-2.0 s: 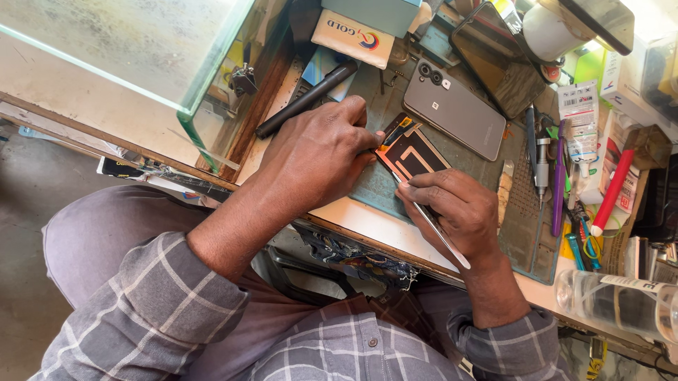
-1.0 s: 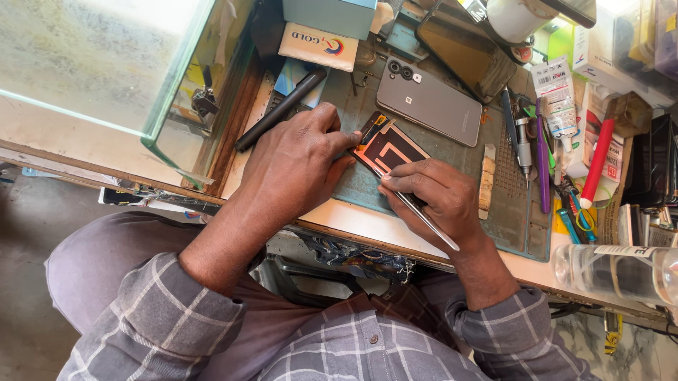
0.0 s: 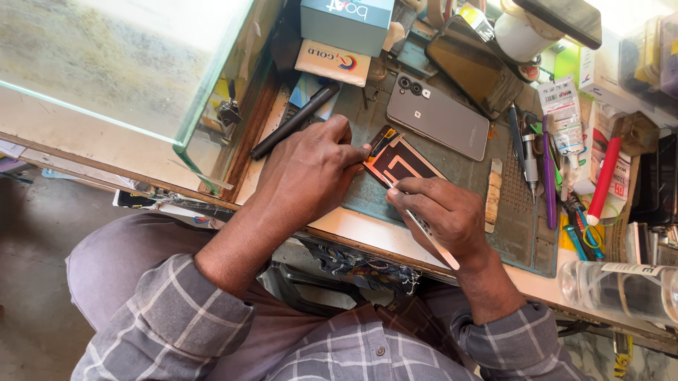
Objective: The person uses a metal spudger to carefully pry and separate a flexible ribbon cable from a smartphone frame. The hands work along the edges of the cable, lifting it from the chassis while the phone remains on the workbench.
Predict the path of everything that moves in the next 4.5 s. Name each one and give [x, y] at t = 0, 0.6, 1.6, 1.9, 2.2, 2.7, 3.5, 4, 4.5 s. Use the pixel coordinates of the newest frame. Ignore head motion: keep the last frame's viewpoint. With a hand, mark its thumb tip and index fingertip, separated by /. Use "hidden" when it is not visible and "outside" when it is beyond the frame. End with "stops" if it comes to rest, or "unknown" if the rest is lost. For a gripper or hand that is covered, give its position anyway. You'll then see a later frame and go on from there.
metal tweezers: [423, 226] [431, 231] [429, 225] [427, 226] [429, 225] [432, 223] [429, 221] [440, 221] [433, 217]
left hand: [364, 163]/[363, 157] [355, 160]/[373, 145] [373, 166]/[367, 161] [373, 167]/[369, 161] [374, 170]/[369, 162] [381, 184]/[384, 171] [371, 170]/[379, 164] [382, 197]/[384, 175] [380, 183]/[381, 165]
right hand: [389, 199]/[394, 198] [395, 200]/[402, 198] [397, 207]/[404, 203] [395, 209]/[401, 204] [395, 207]/[401, 203] [400, 203]/[405, 199] [395, 203]/[401, 199] [405, 200]/[412, 197] [397, 204]/[406, 193]

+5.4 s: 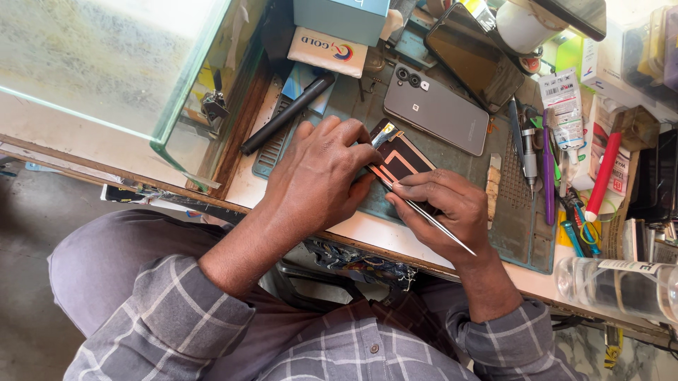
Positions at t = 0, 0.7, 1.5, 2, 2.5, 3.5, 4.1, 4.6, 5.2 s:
metal tweezers: [426, 215] [442, 220] [451, 209] [444, 215] [442, 218] [438, 226] [434, 226] [432, 229] [428, 227]
left hand: [371, 178]/[375, 164] [374, 186]/[382, 164] [384, 260]/[358, 230] [354, 162]/[353, 149] [354, 162]/[353, 154] [352, 162]/[349, 158] stops
right hand: [391, 198]/[399, 192] [398, 198]/[408, 189] [413, 197]/[417, 188] [404, 202]/[408, 194] [400, 203]/[404, 195] [397, 206]/[402, 198] [394, 206]/[399, 198] stops

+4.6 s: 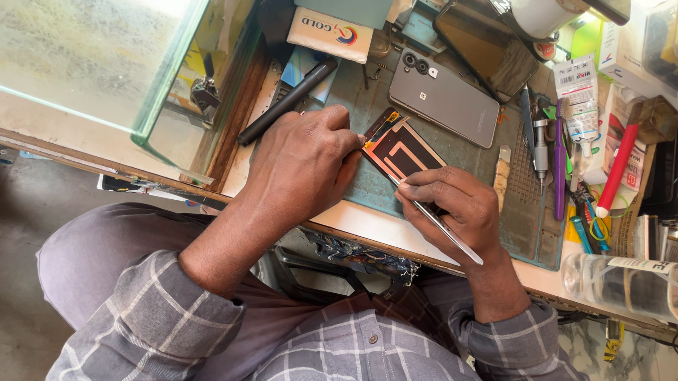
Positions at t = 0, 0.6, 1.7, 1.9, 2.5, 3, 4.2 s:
metal tweezers: [438, 222] [433, 221] [452, 216] [455, 226] [486, 194] [462, 223] [463, 221]
left hand: [356, 153]/[351, 152] [355, 151]/[350, 151] [376, 162]/[379, 151] [403, 199]/[405, 159] [379, 164]/[356, 159] [366, 166]/[358, 145] [364, 167]/[358, 146]
right hand: [398, 198]/[405, 191] [395, 196]/[401, 189] [412, 191]/[422, 185] [408, 208]/[419, 196] [451, 173]/[464, 163] [428, 215]/[431, 199] [425, 205]/[431, 200]

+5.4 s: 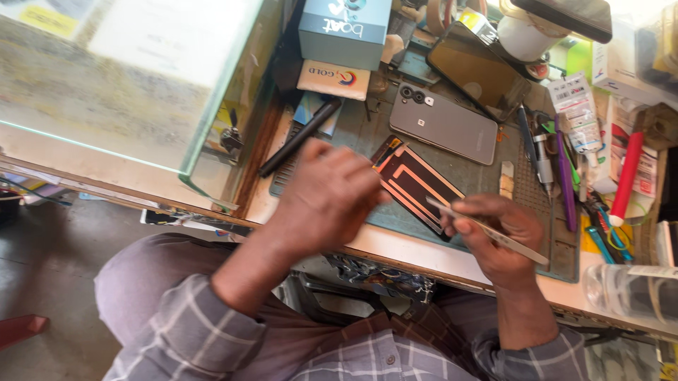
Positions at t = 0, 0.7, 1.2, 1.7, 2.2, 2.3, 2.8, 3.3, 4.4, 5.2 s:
metal tweezers: [488, 232] [445, 229] [436, 237] [435, 239] [440, 230] [442, 233] [450, 232] [470, 215] [456, 237] [439, 234]
left hand: [385, 196]/[372, 192] [350, 177]/[355, 175] [344, 179]/[353, 177] [344, 179]/[355, 176] [343, 182]/[352, 177] [345, 183]/[351, 178] [353, 179]/[356, 174] [358, 191]/[358, 184] [358, 186]/[361, 173] [354, 185]/[360, 175]
right hand: [459, 223]/[458, 208] [413, 219]/[415, 201] [406, 219]/[406, 211] [401, 217]/[404, 211] [410, 216]/[416, 208] [411, 217]/[417, 209] [418, 217]/[428, 210] [439, 204]/[450, 193] [427, 230]/[428, 216] [405, 221]/[410, 210]

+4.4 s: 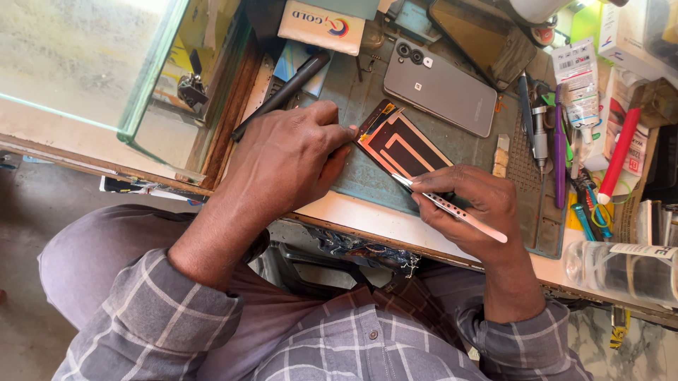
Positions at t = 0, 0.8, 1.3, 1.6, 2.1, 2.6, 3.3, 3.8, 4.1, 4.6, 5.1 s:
metal tweezers: [449, 208] [432, 205] [434, 201] [430, 200] [445, 205] [436, 202] [432, 200] [435, 204] [430, 200] [436, 203] [436, 200]
right hand: [418, 201]/[421, 186] [396, 190]/[402, 178] [401, 188]/[402, 174] [395, 186]/[399, 175] [405, 188]/[408, 177] [397, 182]/[400, 177] [394, 184]/[398, 175] [399, 185]/[402, 178] [392, 186]/[397, 178] [396, 184]/[401, 177] [398, 186]/[407, 172]

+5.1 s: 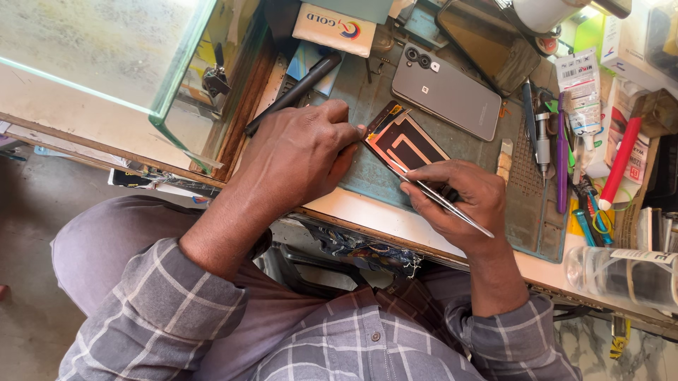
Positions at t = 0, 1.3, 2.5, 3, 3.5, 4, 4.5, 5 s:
metal tweezers: [443, 201] [436, 211] [437, 242] [405, 277] [386, 258] [421, 259] [454, 231] [455, 212]
left hand: [355, 146]/[357, 133] [354, 146]/[355, 134] [356, 181]/[358, 171] [336, 182]/[326, 179] [315, 175]/[295, 181] [345, 186]/[332, 179] [371, 162]/[359, 149] [347, 143]/[350, 139]
right hand: [405, 187]/[415, 174] [399, 187]/[411, 184] [401, 225]/[403, 215] [380, 250]/[377, 244] [363, 243]/[362, 235] [392, 242]/[390, 236] [426, 208]/[432, 203] [431, 199]/[436, 182]

